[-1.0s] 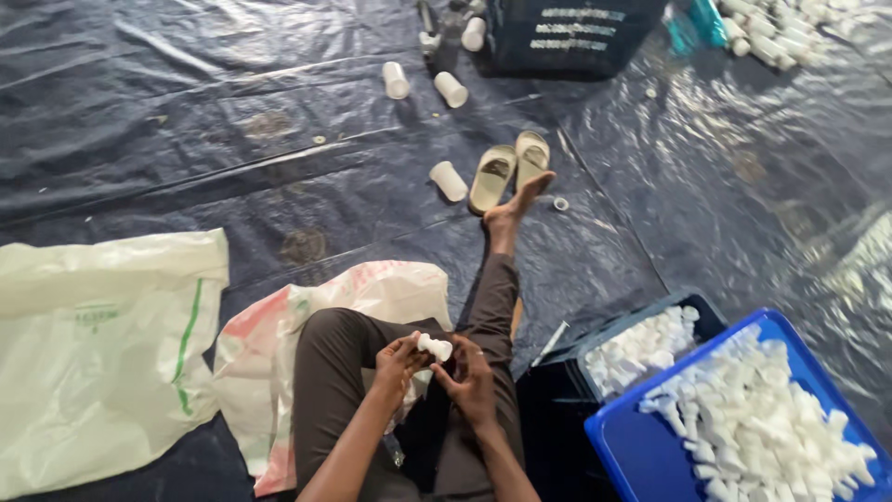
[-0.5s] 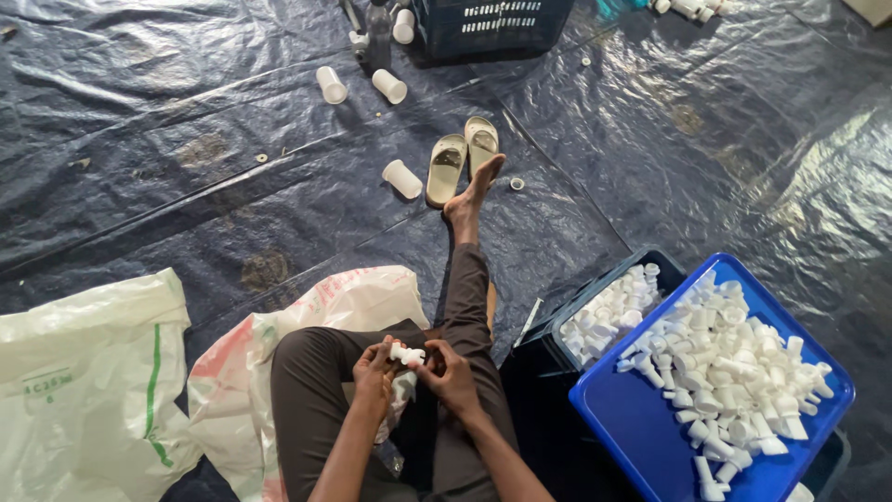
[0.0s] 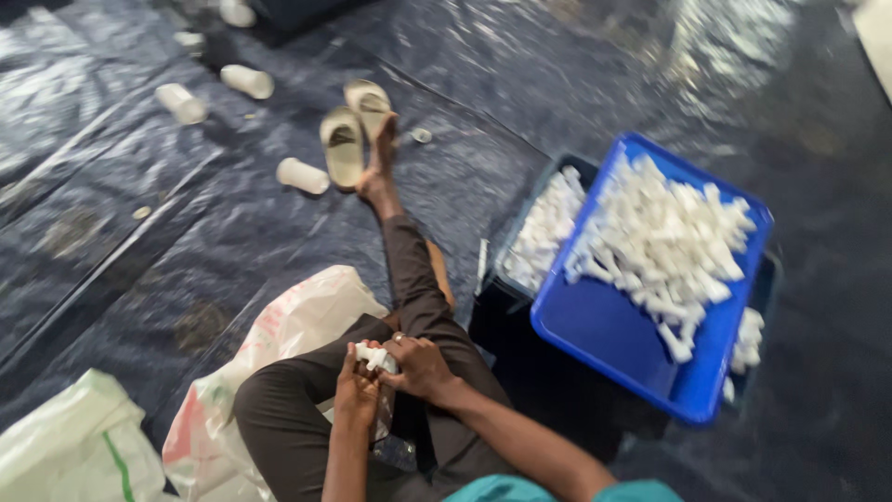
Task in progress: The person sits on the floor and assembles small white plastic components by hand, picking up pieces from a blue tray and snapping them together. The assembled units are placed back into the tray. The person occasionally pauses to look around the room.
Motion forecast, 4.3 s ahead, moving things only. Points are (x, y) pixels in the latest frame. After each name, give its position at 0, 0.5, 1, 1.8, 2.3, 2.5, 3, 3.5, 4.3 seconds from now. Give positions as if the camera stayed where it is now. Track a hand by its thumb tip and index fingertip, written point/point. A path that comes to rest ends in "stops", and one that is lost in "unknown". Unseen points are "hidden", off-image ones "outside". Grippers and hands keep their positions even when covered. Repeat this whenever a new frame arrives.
small white plastic assembly: (375, 358) (457, 332) (774, 320) hidden hidden hidden hidden hidden hidden
blue tray of white plastic parts: (652, 276) (652, 276) (652, 276) (699, 243) (719, 248) (687, 266) (615, 239) (599, 242) (551, 247)
left hand: (349, 346)/(366, 341) (408, 337)/(421, 324) (383, 331)/(395, 324) (577, 301)/(554, 284) (558, 289)/(547, 291) (542, 305)/(532, 310) (511, 319)/(502, 314) (491, 342)/(486, 337) (461, 376)/(456, 370)
right hand: (378, 371)/(383, 349) (471, 339)/(462, 356) (790, 323)/(789, 324) (775, 291)/(740, 279) (740, 279)/(707, 271) (748, 270)/(708, 259) (704, 294)/(733, 301) (666, 279)/(686, 270) (594, 240)/(602, 218)

